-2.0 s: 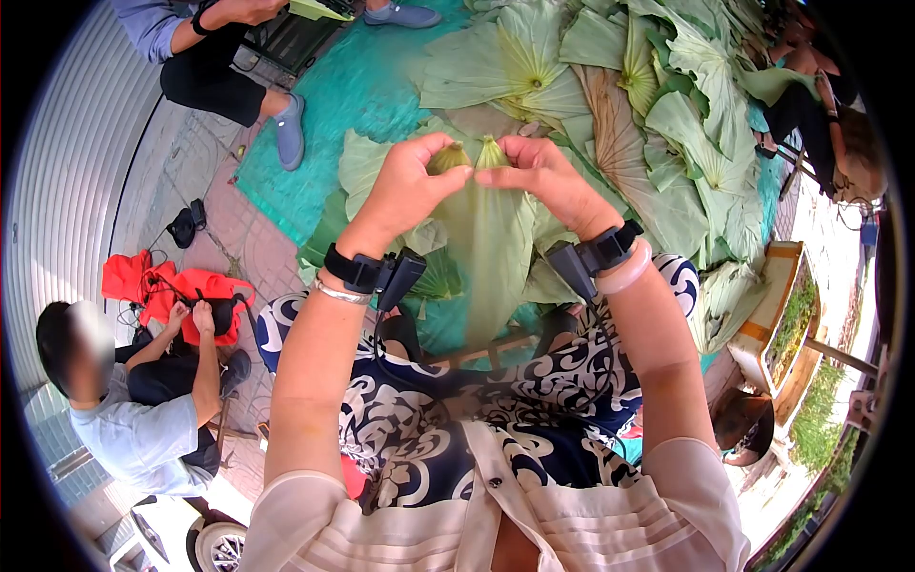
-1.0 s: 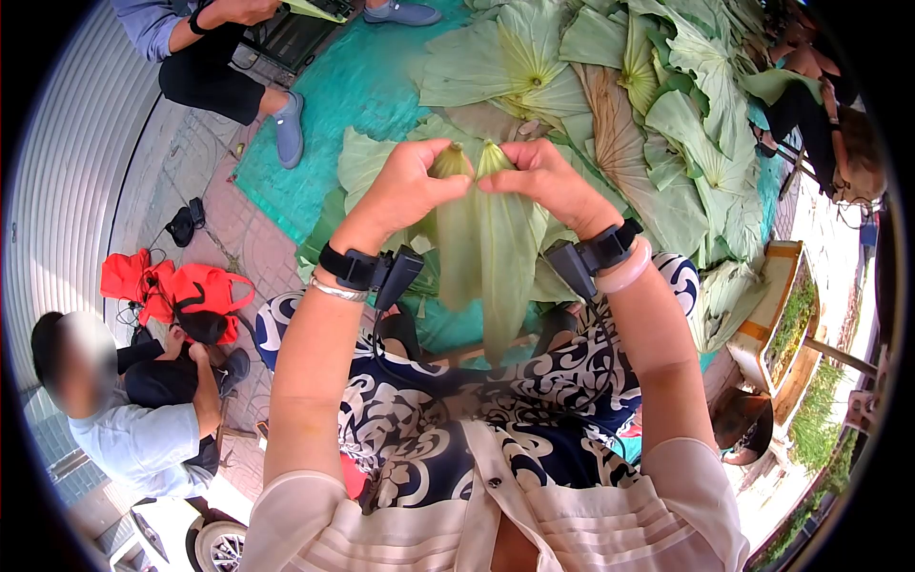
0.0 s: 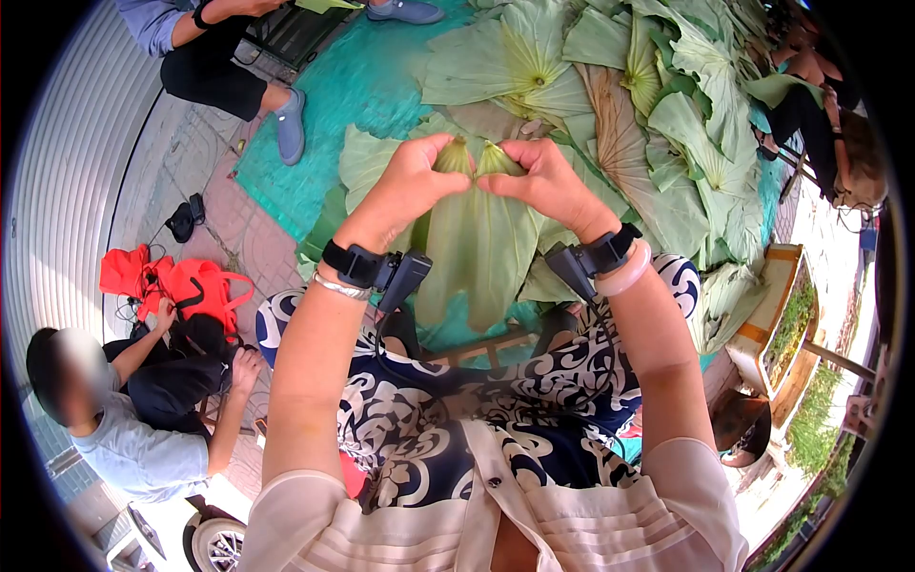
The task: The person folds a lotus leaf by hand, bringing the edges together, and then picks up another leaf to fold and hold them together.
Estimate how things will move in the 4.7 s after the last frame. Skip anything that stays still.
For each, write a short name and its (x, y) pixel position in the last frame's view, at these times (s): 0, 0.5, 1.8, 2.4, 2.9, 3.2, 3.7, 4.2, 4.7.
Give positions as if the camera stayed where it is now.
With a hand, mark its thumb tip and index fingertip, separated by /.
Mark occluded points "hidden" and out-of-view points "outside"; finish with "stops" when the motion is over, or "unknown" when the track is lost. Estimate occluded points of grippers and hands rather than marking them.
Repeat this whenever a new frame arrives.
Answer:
left hand: (466, 179)/(472, 163) (468, 178)/(473, 163) (467, 184)/(468, 165) (467, 186)/(472, 172) (461, 182)/(467, 176) (461, 183)/(467, 172) (455, 183)/(459, 171) (470, 195)/(470, 180) (464, 193)/(462, 187)
right hand: (483, 184)/(478, 174) (483, 189)/(482, 176) (483, 184)/(500, 182) (486, 175)/(483, 166) (487, 177)/(481, 169) (485, 174)/(482, 170) (478, 180)/(476, 177) (485, 192)/(485, 179) (482, 185)/(482, 182)

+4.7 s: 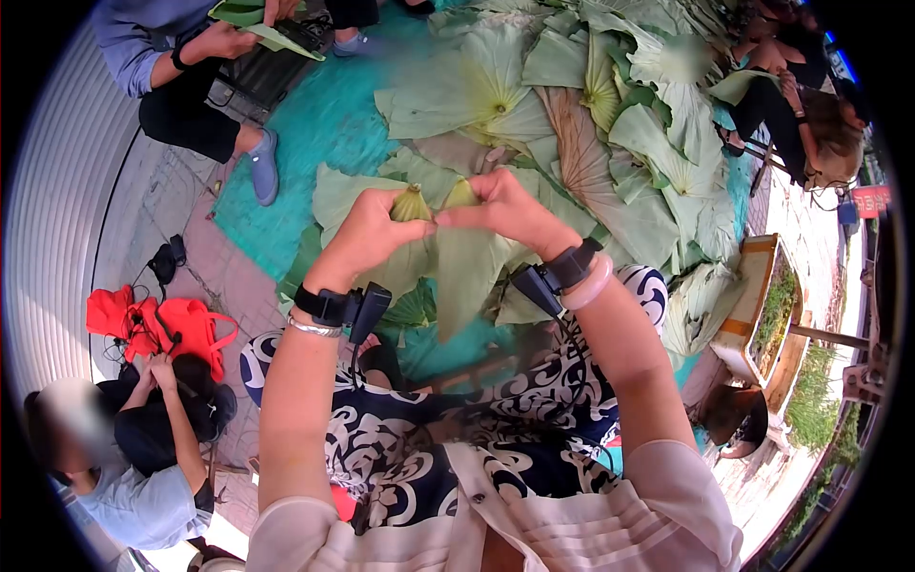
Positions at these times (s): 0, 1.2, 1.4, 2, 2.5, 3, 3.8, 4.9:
folded green lotus leaf piece: (467, 260) (463, 255) (448, 251) (467, 240) (476, 260) (476, 266) (461, 263) (465, 256)
left hand: (428, 229)/(426, 223) (427, 225)/(417, 224) (421, 220)/(414, 219) (417, 226)/(411, 195) (421, 220)/(431, 197) (440, 230)/(439, 218) (428, 218)/(438, 213) (427, 217)/(432, 210)
right hand: (443, 220)/(444, 217) (444, 216)/(439, 209) (442, 217)/(435, 199) (447, 214)/(447, 208) (448, 222)/(444, 213) (452, 225)/(449, 215) (445, 221)/(435, 206) (444, 215)/(437, 204)

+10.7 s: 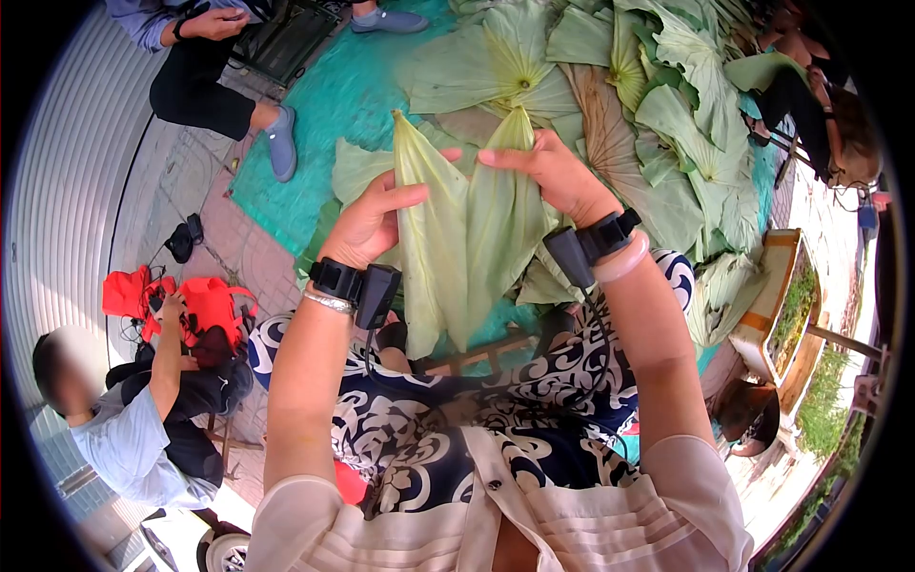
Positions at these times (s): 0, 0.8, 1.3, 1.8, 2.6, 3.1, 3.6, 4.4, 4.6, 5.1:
folded green lotus leaf piece: (503, 222) (492, 229) (485, 233) (483, 228) (484, 225) stops
left hand: (426, 188)/(451, 158) (443, 190)/(451, 183) (453, 207)/(460, 197) (448, 202)/(455, 194) (448, 204)/(455, 195) (451, 213)/(455, 199) (449, 214)/(455, 201) (444, 208)/(452, 195) (444, 206)/(451, 195) (441, 207)/(444, 195)
right hand: (488, 156)/(489, 150) (474, 172)/(483, 171) (470, 179)/(477, 174) (467, 173)/(475, 179) (470, 174)/(469, 164) (470, 170)/(471, 168) (471, 166)/(476, 170) (473, 161)/(479, 165) (476, 163)/(481, 164) (475, 175)/(471, 167)

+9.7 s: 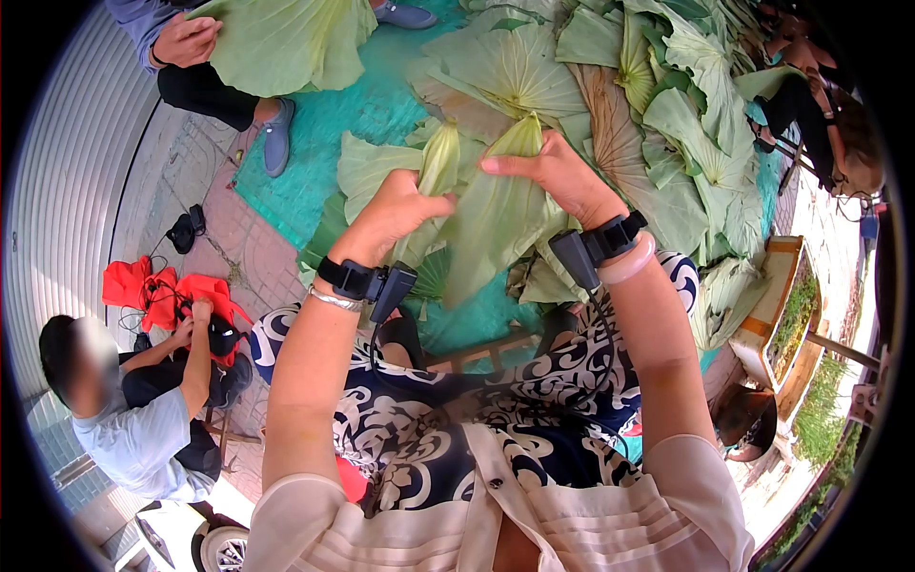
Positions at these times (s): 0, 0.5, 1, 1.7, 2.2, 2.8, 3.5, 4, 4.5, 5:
folded green lotus leaf piece: (497, 212) (498, 209) (500, 208) (501, 206) (501, 203) (502, 203) (504, 200) (474, 233) (483, 231) (489, 237)
right hand: (493, 162)/(494, 157) (491, 160)/(493, 151) (494, 158)/(497, 148) (497, 155)/(497, 144) (498, 152)/(499, 146) (501, 150)/(499, 144) (514, 125)/(515, 114) (481, 193)/(463, 168) (467, 190)/(473, 193) (468, 202)/(472, 202)

